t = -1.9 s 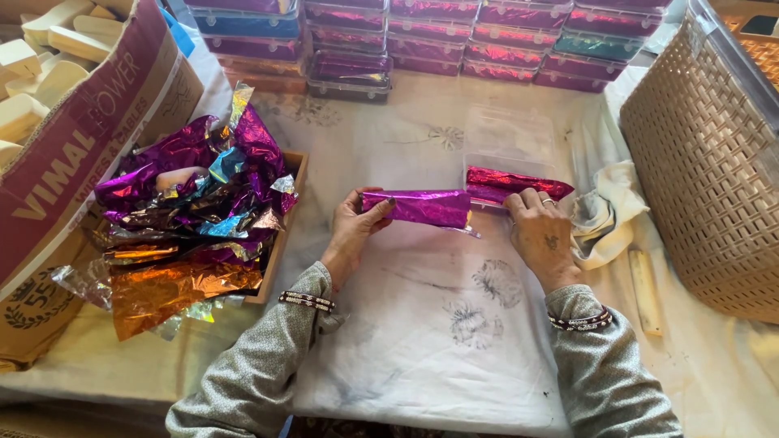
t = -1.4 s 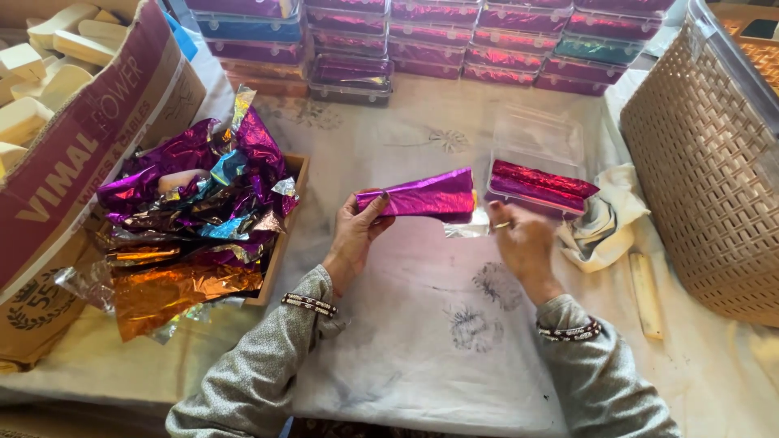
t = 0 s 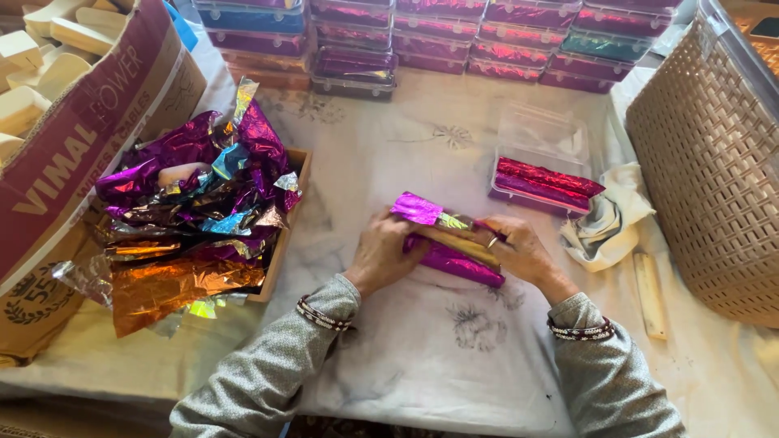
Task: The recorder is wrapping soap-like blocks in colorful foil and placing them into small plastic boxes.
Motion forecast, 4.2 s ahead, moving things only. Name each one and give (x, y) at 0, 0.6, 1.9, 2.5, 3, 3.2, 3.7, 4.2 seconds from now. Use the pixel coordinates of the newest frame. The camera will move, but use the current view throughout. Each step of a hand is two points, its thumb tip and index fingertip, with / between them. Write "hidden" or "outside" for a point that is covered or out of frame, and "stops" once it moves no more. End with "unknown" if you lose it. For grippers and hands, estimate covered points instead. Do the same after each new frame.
purple foil wrapper: (448, 240) (449, 227) (450, 224) (451, 223) (423, 205) (427, 197) stops
cream soap-like block: (460, 245) (459, 244) (448, 256) (445, 221) (447, 205) (432, 230) (439, 237) (435, 229)
left hand: (422, 243)/(422, 226) (432, 273)/(430, 248) (424, 269)/(436, 237) (425, 252)/(427, 235) (414, 241)/(404, 198) (399, 234)/(396, 196) (423, 270)/(422, 236) (416, 238)/(418, 229)
right hand: (475, 238)/(473, 224) (480, 222)/(482, 217) (472, 269)/(452, 237) (466, 241)/(459, 210) (468, 227)/(472, 196) (461, 243)/(451, 214) (463, 249)/(441, 222) (458, 248)/(444, 219)

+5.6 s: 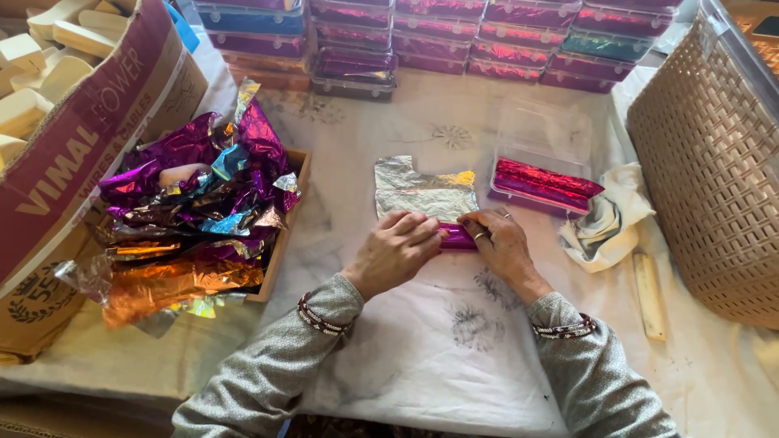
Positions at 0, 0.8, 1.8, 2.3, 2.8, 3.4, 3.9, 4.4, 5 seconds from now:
purple foil wrapper: (428, 203) (426, 207) (430, 225) (433, 230) stops
left hand: (433, 247)/(440, 225) (422, 231)/(425, 217) (422, 251)/(420, 229) (416, 238)/(415, 218) (411, 240)/(414, 215) (411, 227)/(409, 219) (408, 230)/(412, 220) (409, 241)/(412, 222) (403, 222)/(405, 216)
right hand: (467, 224)/(464, 218) (464, 239)/(453, 217) (462, 241)/(459, 226) (466, 226)/(460, 219) (459, 243)/(457, 221) (462, 229)/(461, 222) (460, 235)/(457, 222) (455, 242)/(454, 224) (465, 224)/(460, 217)

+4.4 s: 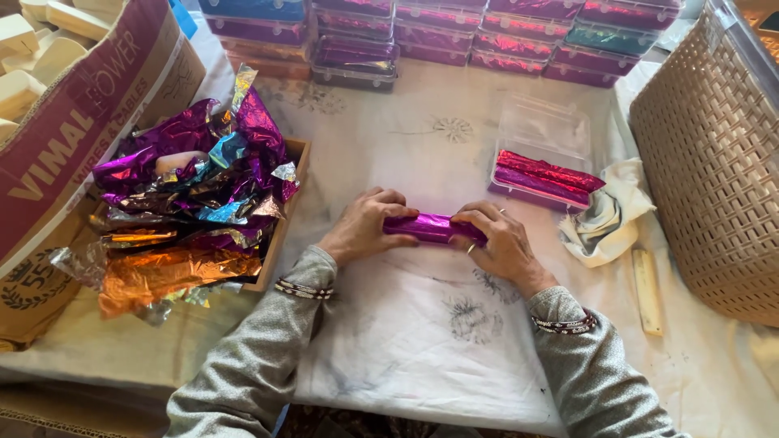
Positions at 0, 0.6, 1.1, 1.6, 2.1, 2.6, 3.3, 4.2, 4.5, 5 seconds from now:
purple foil wrapper: (432, 227) (433, 224) (429, 226) (432, 219) (431, 214) (529, 146) (601, 145) (576, 147) (530, 155) (467, 186)
clear plastic box with foil-wrapped blocks: (542, 169) (542, 169) (542, 169) (542, 169) (542, 169) (542, 169) (547, 179) (471, 218) (463, 212) (461, 211)
left hand: (410, 232)/(414, 213) (406, 212)/(407, 207) (400, 225)/(408, 207) (401, 219)/(406, 207) (401, 223)/(408, 205) (400, 212)/(405, 186) (492, 197)/(503, 185) (455, 204)/(444, 157) (459, 258)/(466, 235) (458, 252)/(466, 236)
right hand: (457, 233)/(457, 216) (468, 216)/(463, 208) (461, 228)/(458, 213) (460, 231)/(457, 206) (461, 231)/(456, 205) (547, 188)/(558, 163) (603, 182)/(624, 165) (587, 185)/(604, 164) (551, 186)/(564, 163) (504, 205)/(500, 183)

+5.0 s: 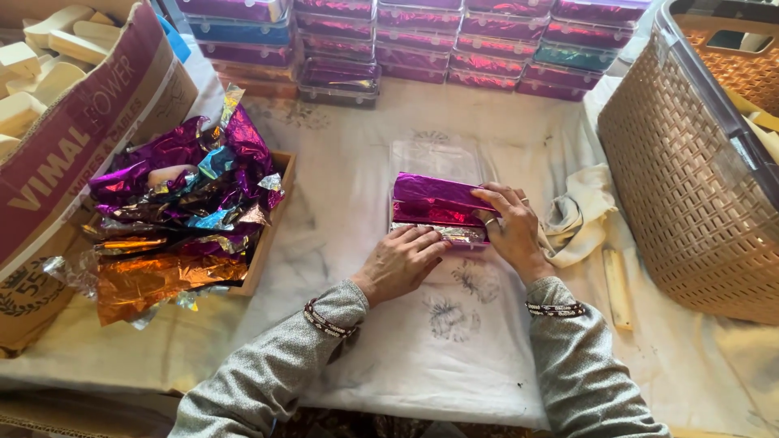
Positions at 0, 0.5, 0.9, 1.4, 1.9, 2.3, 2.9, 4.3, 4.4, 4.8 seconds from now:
purple foil wrapper: (444, 193) (440, 207) (441, 213) (450, 193) (449, 194) (447, 196) (445, 201) stops
left hand: (437, 256)/(445, 240) (403, 224)/(380, 165) (412, 225)/(412, 197) (414, 193)/(412, 168) (414, 201)/(410, 179) (412, 206)/(407, 185) stops

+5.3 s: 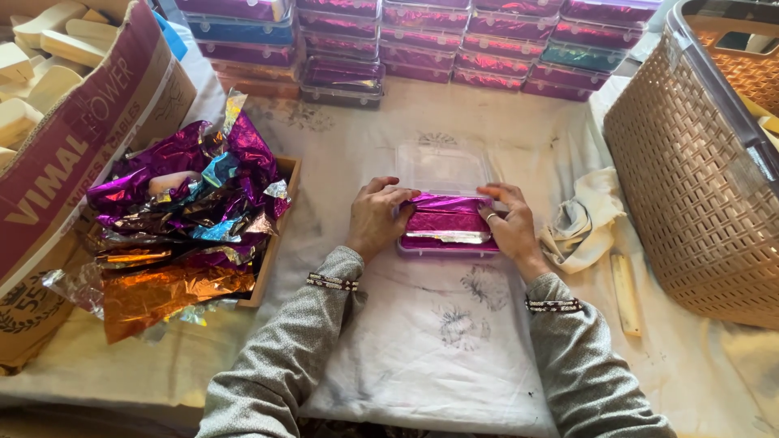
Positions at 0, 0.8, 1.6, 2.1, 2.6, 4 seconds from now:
clear plastic box with foil-wrapped blocks: (448, 221) (448, 216) (454, 222) (451, 224) (448, 211) (449, 177)
left hand: (412, 205)/(415, 196) (386, 176)/(376, 155) (395, 186)/(409, 197) (427, 229)/(430, 192) (436, 241)/(441, 214) (411, 198)/(394, 165)
right hand: (481, 207)/(478, 189) (505, 185)/(495, 177) (548, 179)/(498, 177) (484, 197)/(483, 187) (497, 188)/(493, 184) (491, 190)/(495, 166)

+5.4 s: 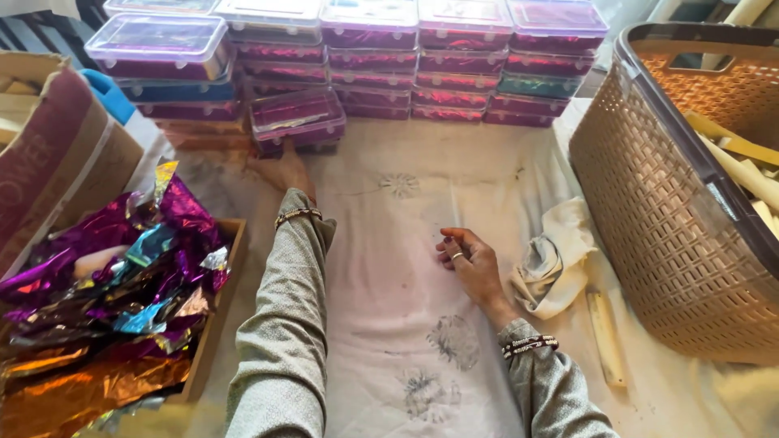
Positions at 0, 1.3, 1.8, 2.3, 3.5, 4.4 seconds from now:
bunch of long cream sticks: hidden hidden hidden hidden outside (562, 281)
left hand: (291, 137)/(254, 148) (461, 317)/(444, 267) (455, 312)/(449, 285) (457, 313)/(451, 286) (457, 315)/(454, 291) (452, 288)/(443, 259)
right hand: (448, 240)/(443, 232) (438, 253)/(438, 247) (695, 140)/(706, 120) (699, 177)/(740, 155) outside (745, 252)/(746, 214)

